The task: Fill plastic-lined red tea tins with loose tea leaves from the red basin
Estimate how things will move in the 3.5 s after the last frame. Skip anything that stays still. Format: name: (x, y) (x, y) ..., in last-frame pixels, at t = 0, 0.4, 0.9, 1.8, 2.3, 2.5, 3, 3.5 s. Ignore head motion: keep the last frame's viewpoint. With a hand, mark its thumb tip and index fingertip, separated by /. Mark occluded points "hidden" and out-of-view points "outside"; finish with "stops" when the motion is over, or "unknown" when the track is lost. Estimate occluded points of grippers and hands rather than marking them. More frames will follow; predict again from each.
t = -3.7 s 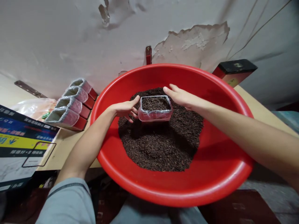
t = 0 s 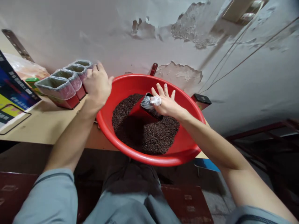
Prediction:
plastic-lined red tea tin: (147, 110) (150, 118) (148, 117) (153, 118) (150, 119) stops
left hand: (123, 86)/(109, 72) (143, 121)/(140, 109) (126, 103)/(125, 95) (152, 104)/(149, 110) (156, 104)/(156, 106) (157, 102)/(160, 104) (152, 106)/(149, 109) (157, 102)/(152, 108)
right hand: (152, 103)/(151, 90) (147, 107)/(146, 96) (146, 105)/(142, 103) (151, 110)/(150, 114) (146, 110)/(145, 108) (150, 108)/(145, 110) (150, 108)/(147, 114) (149, 109)/(146, 111)

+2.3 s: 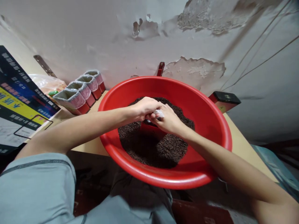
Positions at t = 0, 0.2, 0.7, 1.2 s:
left hand: (160, 108)/(160, 111) (160, 107)/(163, 109) (156, 112)/(152, 115) (160, 107)/(155, 114)
right hand: (149, 116)/(149, 113) (153, 113)/(150, 115) (154, 113)/(151, 119) (153, 114)/(150, 116)

